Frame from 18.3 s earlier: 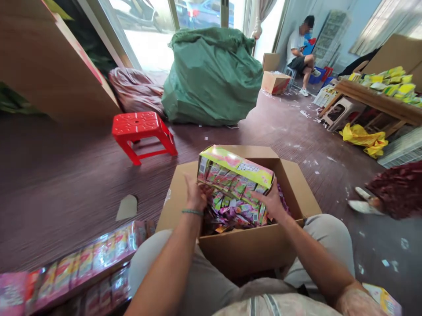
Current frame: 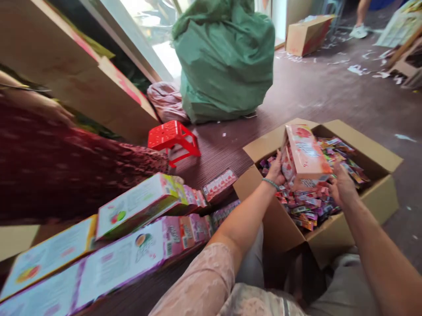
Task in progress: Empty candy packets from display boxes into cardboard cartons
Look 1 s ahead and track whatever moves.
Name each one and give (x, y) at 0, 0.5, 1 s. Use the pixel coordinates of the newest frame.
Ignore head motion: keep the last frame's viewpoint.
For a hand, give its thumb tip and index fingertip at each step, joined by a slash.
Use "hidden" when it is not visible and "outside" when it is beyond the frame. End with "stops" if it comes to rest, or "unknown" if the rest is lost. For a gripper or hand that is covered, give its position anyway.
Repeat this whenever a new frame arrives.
peach-orange candy display box: (305, 156) (325, 154) (341, 161)
left hand: (282, 148)/(294, 152) (271, 146)/(283, 146) (281, 143)/(293, 143)

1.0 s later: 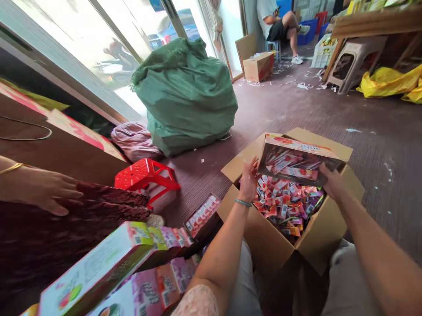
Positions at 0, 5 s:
peach-orange candy display box: (298, 162) outside
left hand: (246, 158)/(258, 156) (255, 165)/(261, 162)
right hand: (311, 165)/(310, 161) (310, 165)/(298, 163)

